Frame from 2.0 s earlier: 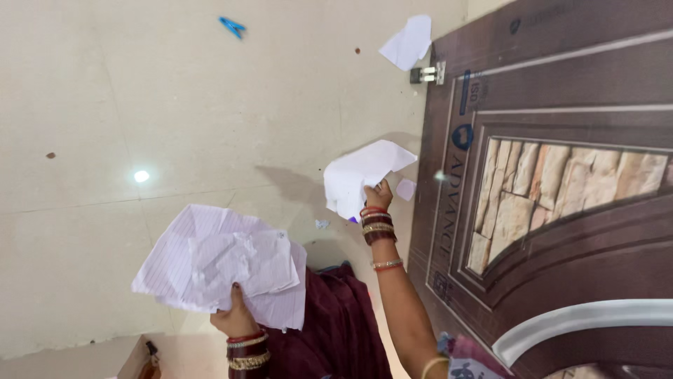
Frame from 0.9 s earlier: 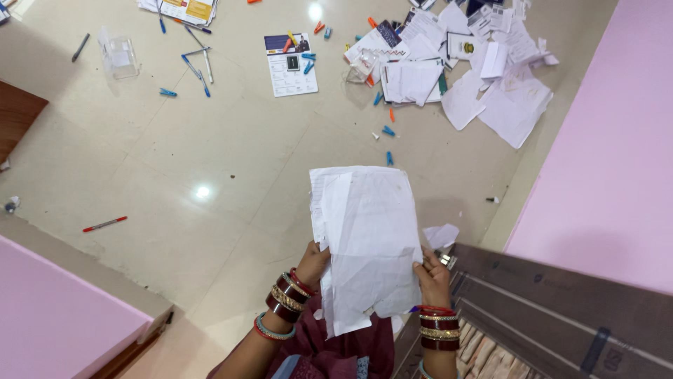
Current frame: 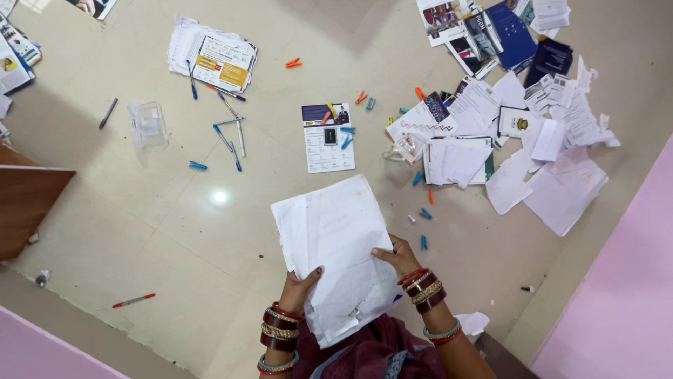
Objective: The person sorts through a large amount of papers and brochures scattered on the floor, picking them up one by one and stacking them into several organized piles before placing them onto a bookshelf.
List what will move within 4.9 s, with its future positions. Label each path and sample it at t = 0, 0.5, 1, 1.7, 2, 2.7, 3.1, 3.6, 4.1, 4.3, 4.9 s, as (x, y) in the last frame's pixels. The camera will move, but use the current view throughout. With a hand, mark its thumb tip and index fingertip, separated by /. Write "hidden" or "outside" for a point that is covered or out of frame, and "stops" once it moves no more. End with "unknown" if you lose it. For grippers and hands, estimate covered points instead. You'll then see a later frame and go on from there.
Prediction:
stack of loose white papers: (331, 261) (320, 178) (391, 124) (518, 41) (594, 54) (531, 130) (495, 170) (502, 208) (512, 200) (527, 205) (535, 197)
creased white paper sheet: (336, 257) (324, 176) (396, 124) (521, 42) (597, 53) (533, 129) (496, 169) (503, 207) (515, 195) hidden hidden
torn white sheet with printed back: (510, 183) (510, 183) (510, 183) (510, 183) (510, 183) (510, 183) (510, 183) (503, 181) (597, 189) (561, 197) (535, 200)
left hand: (322, 270)/(314, 254) (317, 193)/(310, 187) (392, 146)/(388, 144) (517, 59)/(503, 54) (591, 83)/(573, 81) (544, 148)/(524, 150) (510, 184)/(497, 185) (515, 218)/(511, 221) (523, 214)/(518, 216) (536, 213)/(532, 213) (539, 203)/(528, 201)
right hand: (373, 247)/(370, 235) (383, 208)/(389, 200) (398, 274)/(400, 272) (457, 180)/(451, 177) (507, 218)/(496, 214) (553, 208)/(543, 206) (520, 190)/(513, 184) (494, 168)/(491, 169) (615, 172)/(610, 170) (575, 183)/(570, 184) (551, 189)/(546, 186)

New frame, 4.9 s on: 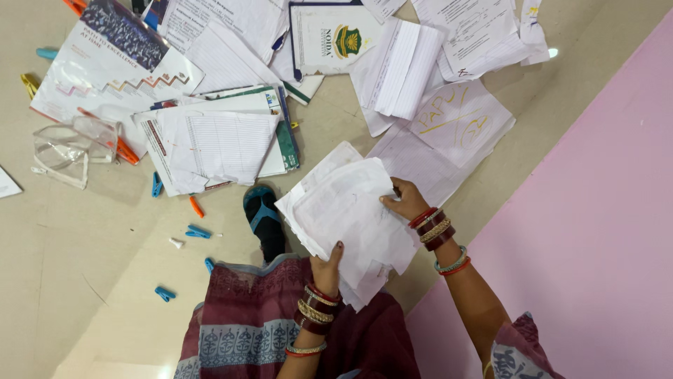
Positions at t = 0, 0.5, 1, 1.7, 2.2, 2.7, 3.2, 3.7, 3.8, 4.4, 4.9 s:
stack of loose white papers: (342, 224) (318, 218) (329, 213) (324, 219) (305, 230) (324, 215) (347, 214) (358, 218) (357, 223) (356, 208) (327, 221)
torn white sheet with printed back: (354, 218) (324, 213) (333, 206) hidden hidden hidden hidden hidden hidden hidden hidden
folded lined notebook sheet: (405, 68) (411, 63) (402, 171) (324, 210) (307, 224) (323, 209) (324, 207) (342, 210) (337, 208) hidden hidden
white sheet with dark printed back: (368, 89) (368, 89) (368, 89) (368, 89) (389, 74) (363, 117) (368, 212) (345, 214) (350, 210) (349, 207) (344, 210)
left hand: (340, 244)/(331, 232) (322, 243)/(320, 239) (336, 238)/(337, 236) (318, 245)/(323, 243) (305, 254)/(314, 262) (316, 238)/(322, 239) (349, 236)/(354, 226) (358, 240)/(356, 236) (356, 239)/(357, 234) (346, 240)/(353, 245) (325, 243)/(329, 251)
right hand: (381, 198)/(380, 187) (422, 92)/(420, 104) (409, 222)/(377, 199) (340, 274)/(330, 259) (365, 116)/(372, 105) (388, 196)/(380, 189) (411, 282)/(410, 284) (367, 242)/(366, 222) (373, 244)/(369, 228) (356, 261)/(352, 244) (400, 145)/(394, 124)

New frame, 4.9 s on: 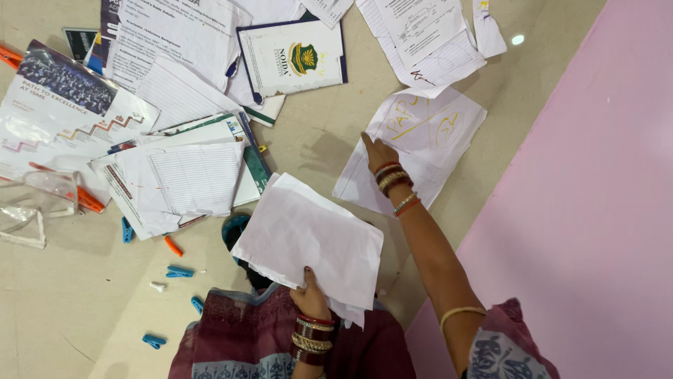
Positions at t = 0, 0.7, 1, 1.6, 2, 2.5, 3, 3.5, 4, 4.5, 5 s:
stack of loose white papers: (309, 244) (311, 242) (309, 243) (294, 248) (296, 246) (299, 246) (292, 247) (303, 240) (308, 238) (301, 252) (296, 249)
white sheet with dark printed back: (312, 239) (313, 240) (313, 244) (295, 250) (304, 246) (313, 244) (300, 243) (276, 241) hidden hidden hidden
lined sheet with yellow writing: (415, 149) (449, 166) (470, 214) (496, 143) (465, 174) (383, 153) (362, 149) (339, 216) (298, 237) (279, 251) (263, 244)
left hand: (310, 268)/(315, 276) (310, 267)/(312, 264) (310, 266)/(315, 270) (298, 272)/(308, 277) (298, 271)/(303, 284) (300, 272)/(308, 281) (299, 274)/(307, 277) (316, 268)/(319, 264) (311, 275)/(325, 272) (299, 271)/(303, 264) (298, 270)/(305, 265)
right hand: (374, 154)/(365, 134) (452, 170)/(458, 176) (509, 173)/(504, 156) (507, 222)/(515, 219) (421, 218)/(429, 215) (381, 208)/(374, 189) (380, 165)/(386, 167) (349, 258)/(339, 244) (321, 288)/(307, 269) (307, 218)/(298, 206) (223, 75)/(237, 90)

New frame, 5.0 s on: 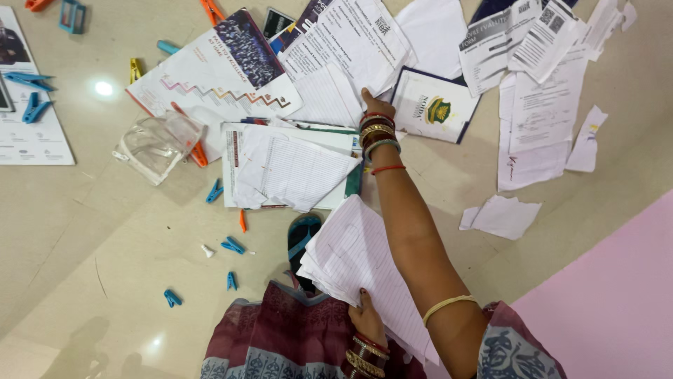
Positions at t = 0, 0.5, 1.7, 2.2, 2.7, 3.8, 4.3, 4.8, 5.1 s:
stack of loose white papers: (363, 268) (367, 271) (375, 268) (359, 277) (364, 281) (372, 276) (342, 272) (369, 267) (363, 266)
white printed form sheet: (347, 44) (368, 54) (376, 265) (353, 273) (354, 276) hidden hidden hidden hidden
torn ruled table sheet: (292, 171) (292, 171) (292, 171) (279, 170) (365, 235) (376, 272) (338, 267) (364, 263) (359, 261)
leaflet with colourful pie chart: (232, 162) (232, 162) (232, 162) (232, 162) (232, 162) (232, 162) (232, 162) (257, 202) (261, 201)
small crumpled white paper: hidden hidden hidden (280, 127) (280, 127) (280, 127) (266, 130) (310, 118) (313, 108)
lined sheet with blue handwriting: (326, 98) (326, 98) (326, 98) (326, 98) (326, 98) (326, 98) (326, 98) (335, 96) (341, 95)
left hand: (362, 289)/(364, 286) (360, 289)/(362, 283) (363, 287)/(372, 298) (361, 295)/(374, 301) (360, 290)/(368, 287) (367, 293)/(372, 292) (359, 290)/(366, 292) stops
right hand: (363, 92)/(367, 108) (410, 76)/(415, 81) (384, 288)/(376, 272) (329, 172)/(338, 161) (412, 280)/(387, 265) (403, 234)/(402, 228) (284, 129)/(287, 130) (333, 71)/(324, 61) (327, 88)/(336, 56)

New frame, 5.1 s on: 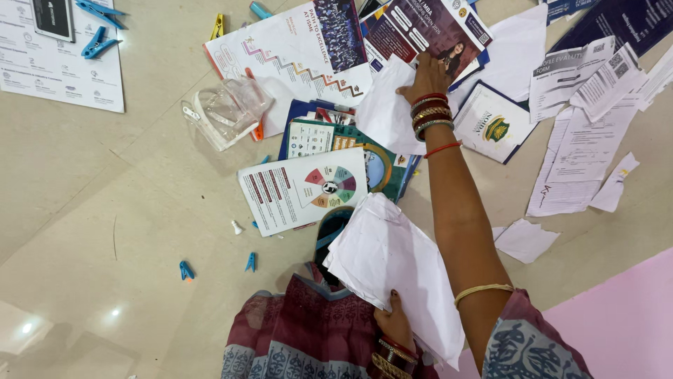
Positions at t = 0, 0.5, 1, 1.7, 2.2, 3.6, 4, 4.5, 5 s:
stack of loose white papers: (400, 272) (409, 271) (456, 285) (459, 276) (471, 275) (493, 291) (463, 314) (504, 287) (546, 237)
torn ruled table sheet: (402, 266) (415, 268) hidden hidden hidden hidden hidden hidden hidden
small crumpled white paper: (387, 107) (507, 186) hidden hidden hidden (501, 283) (479, 310) (530, 280) (566, 233)
lined sheet with blue handwriting: (410, 100) (427, 122) (463, 265) (464, 264) (478, 266) (509, 295) (492, 337) (499, 357) (562, 293)
lined sheet with red writing: (560, 197) (560, 197) (560, 197) (560, 197) (560, 197) (560, 197) (560, 197) (560, 197) (645, 193)
left hand: (396, 294)/(398, 293) (402, 289)/(400, 287) (430, 294)/(429, 282) (432, 295)/(440, 291) (445, 301)/(450, 296) (452, 294)/(461, 299) (423, 326)/(418, 304) (477, 302)/(459, 282) (547, 258)/(536, 252)
right hand: (400, 90)/(418, 62) (523, 199)/(515, 174) (511, 367)/(513, 349) (518, 374)/(482, 342) (513, 361)/(470, 337) (483, 308)/(499, 281) (456, 355)/(454, 321) (553, 294)/(550, 268) (574, 189)/(570, 189)

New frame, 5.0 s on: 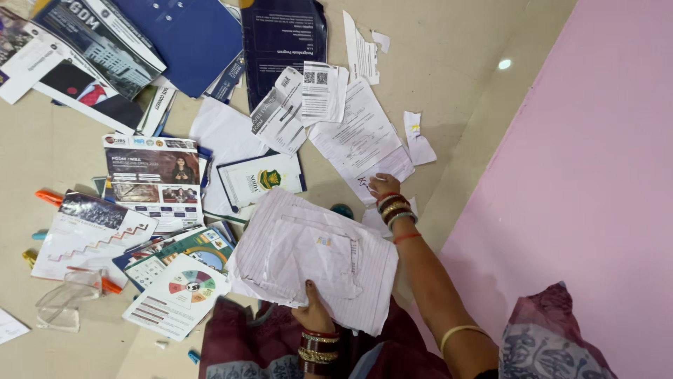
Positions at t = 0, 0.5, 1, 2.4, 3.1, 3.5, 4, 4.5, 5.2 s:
stack of loose white papers: (312, 261) (316, 249) (308, 231) (318, 242) (319, 220) (305, 227) (302, 246) (313, 235) (308, 238)
small crumpled white paper: (310, 258) (318, 243) (314, 227) hidden hidden hidden hidden hidden hidden
lined sheet with blue handwriting: (370, 284) (357, 287) hidden hidden hidden hidden hidden hidden hidden
printed question paper: (355, 132) (362, 122) (359, 199) (318, 232) hidden hidden hidden hidden hidden
lined sheet with red writing: (381, 174) (349, 132) (349, 132) (352, 140) (287, 201) (266, 217) (262, 242) (274, 235) (270, 240)
plain white paper sheet: (226, 137) (226, 137) (226, 137) (226, 137) (226, 137) (226, 137) (224, 137) (221, 138) (192, 142)
left hand: (311, 283)/(311, 276) (319, 264)/(320, 263) (318, 249)/(324, 254) (321, 257)/(329, 275) (330, 248)/(335, 241) (315, 252)/(322, 247) (315, 260)/(320, 257) (314, 253)/(324, 252) (309, 253)/(321, 255)
right hand: (369, 175)/(374, 172) (367, 148)/(373, 154) (373, 228)/(380, 218) (380, 136)/(396, 127) (330, 242)/(319, 224) (326, 267)/(307, 251) (227, 128)/(239, 100) (228, 129)/(219, 102) (227, 138)/(209, 130)

